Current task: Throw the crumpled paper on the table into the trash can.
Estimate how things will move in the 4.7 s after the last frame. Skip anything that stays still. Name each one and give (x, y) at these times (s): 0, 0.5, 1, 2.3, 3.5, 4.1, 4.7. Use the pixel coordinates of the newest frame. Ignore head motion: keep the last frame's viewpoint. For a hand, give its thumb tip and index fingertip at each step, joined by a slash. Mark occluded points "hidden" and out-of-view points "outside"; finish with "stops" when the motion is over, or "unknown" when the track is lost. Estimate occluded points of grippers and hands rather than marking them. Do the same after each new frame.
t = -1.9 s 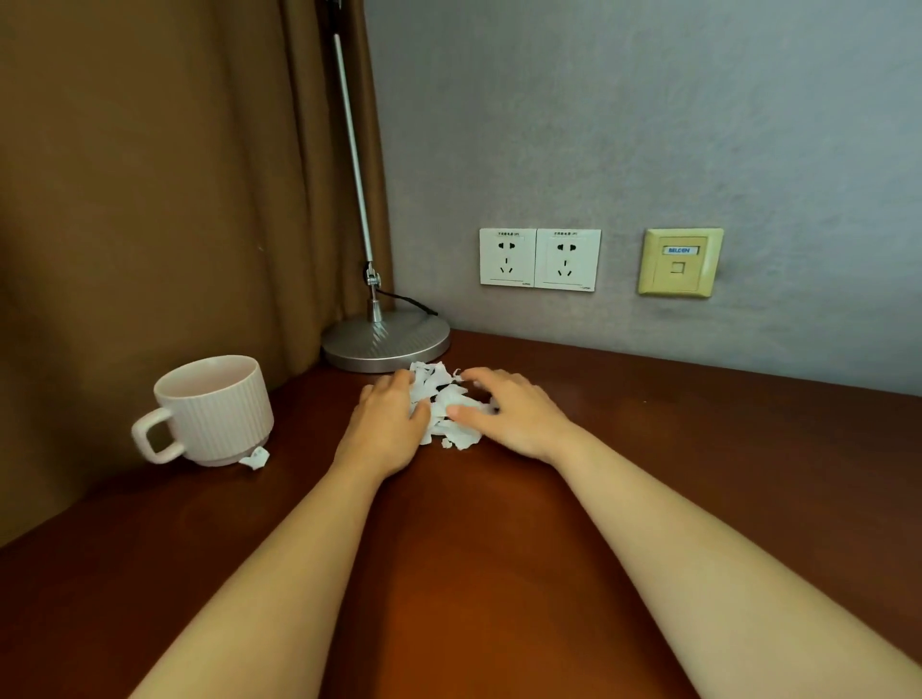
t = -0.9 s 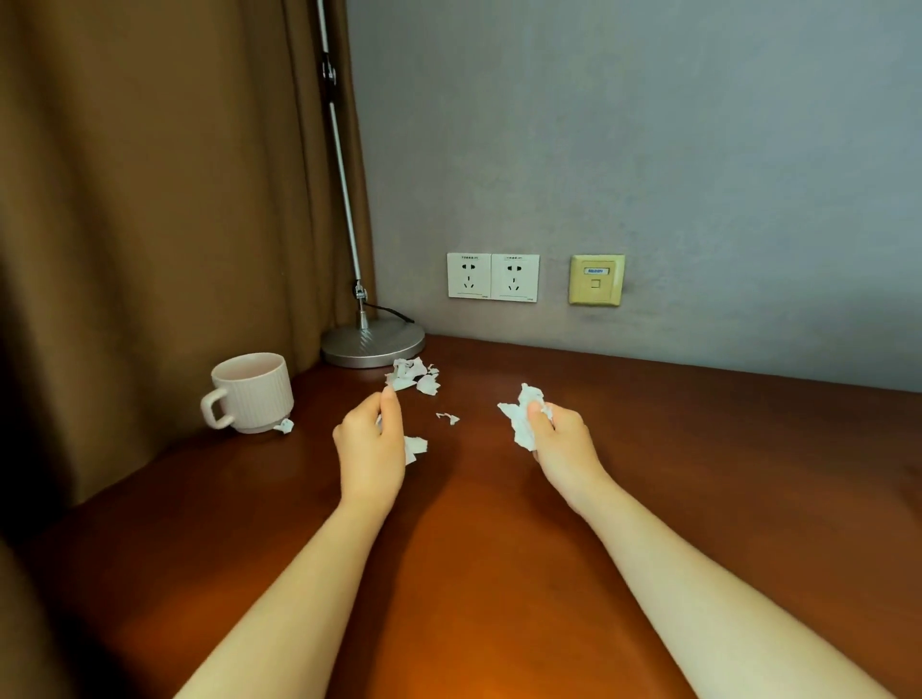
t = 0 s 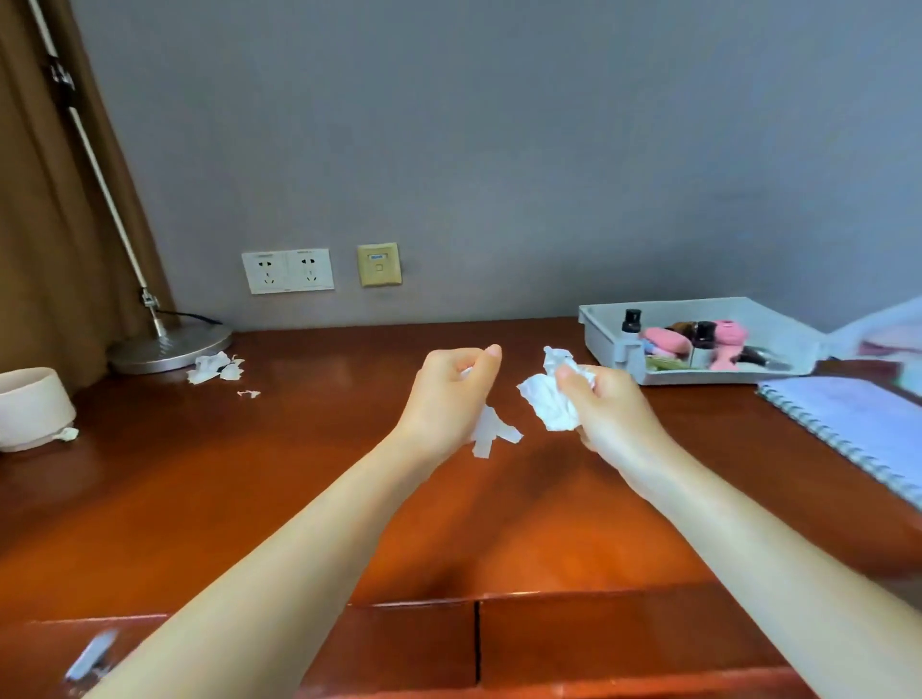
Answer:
large crumpled white paper: (553, 393) outside outside outside hidden hidden hidden
torn white paper bunch: (490, 428) (892, 544) outside outside hidden hidden hidden
left hand: (492, 336)/(483, 392) (905, 435)/(878, 492) outside outside (834, 581)/(802, 532) (312, 478)/(310, 443) (114, 463)/(84, 443)
right hand: (560, 363)/(570, 408) outside outside outside (857, 525)/(820, 526) (410, 456)/(402, 455) (250, 431)/(242, 423)

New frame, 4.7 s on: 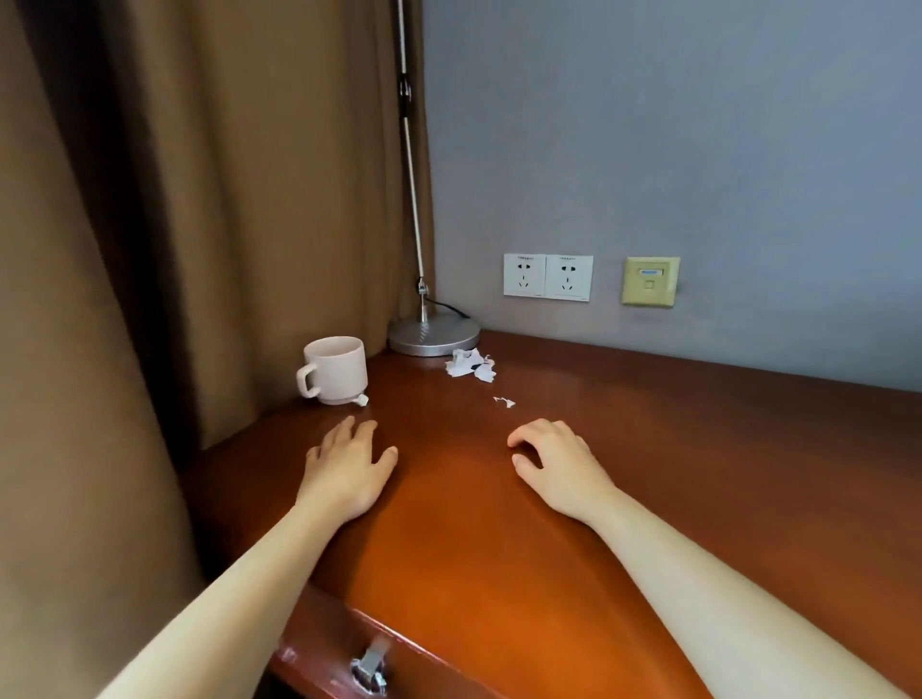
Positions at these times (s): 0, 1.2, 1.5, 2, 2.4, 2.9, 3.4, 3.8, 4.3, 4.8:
crumpled white paper scraps: (470, 365) (469, 368) (465, 367) (473, 372) (470, 367) (498, 374) (509, 388) (551, 432) (650, 529) outside
small white paper scrap: (360, 401) hidden hidden hidden hidden (468, 366) (460, 355) (457, 385) (572, 483) outside
left hand: (394, 443)/(373, 415) (442, 377)/(430, 342) (459, 374)/(440, 341) (464, 366)/(467, 357) (460, 365)/(464, 364) (474, 366)/(468, 360) (464, 352)/(456, 382) (455, 375)/(447, 421) (574, 476)/(568, 545) outside
right hand: (512, 449)/(502, 436) (474, 375)/(473, 344) (469, 368)/(471, 337) (464, 365)/(464, 354) (470, 351)/(473, 358) (484, 346)/(495, 363) (500, 343)/(515, 367) (547, 380)/(561, 412) (643, 472)/(682, 530) outside

